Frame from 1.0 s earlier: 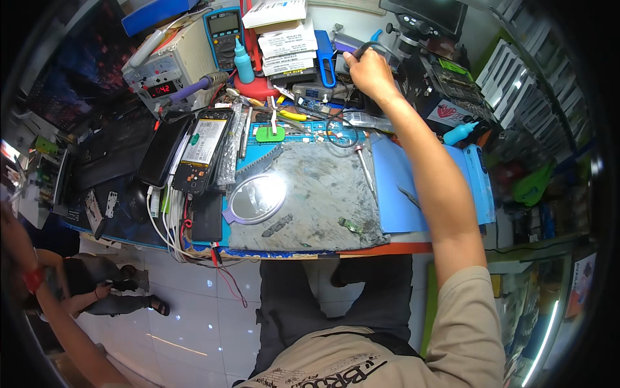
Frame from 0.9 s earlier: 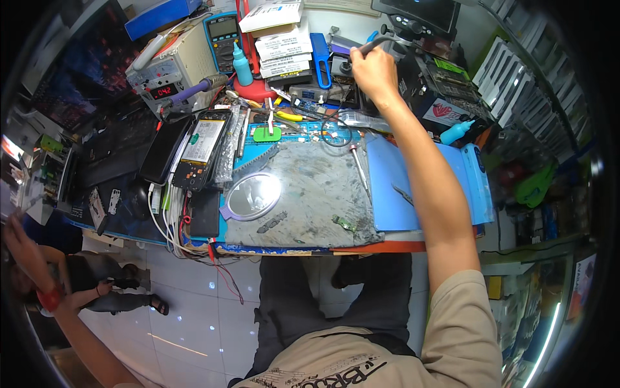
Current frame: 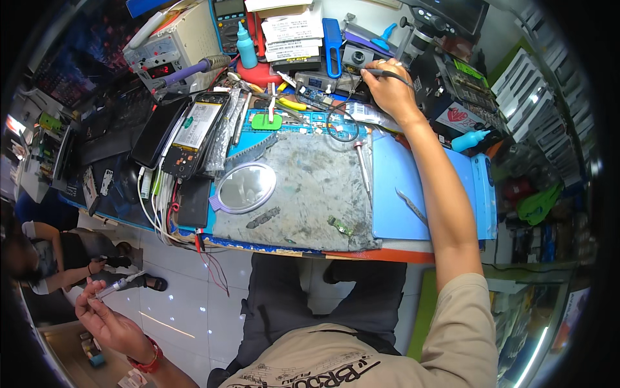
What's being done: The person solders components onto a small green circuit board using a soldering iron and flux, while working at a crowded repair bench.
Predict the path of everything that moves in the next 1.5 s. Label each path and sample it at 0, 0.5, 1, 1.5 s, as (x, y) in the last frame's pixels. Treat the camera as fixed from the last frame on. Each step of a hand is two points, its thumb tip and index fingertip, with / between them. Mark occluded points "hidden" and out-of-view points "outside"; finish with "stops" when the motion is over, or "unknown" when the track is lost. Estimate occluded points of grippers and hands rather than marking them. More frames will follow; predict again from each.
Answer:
black soldering iron: (383, 74) (378, 36) (362, 59) (386, 73)
clear flux syringe: (115, 286) (138, 295) (212, 305) hidden
left hand: (90, 302)/(86, 288) (111, 307)/(105, 296) (195, 319)/(177, 310) (359, 304)/(361, 295)
right hand: (364, 71)/(368, 69) (361, 40)/(371, 43) (334, 74)/(349, 73) (357, 297)/(352, 281)

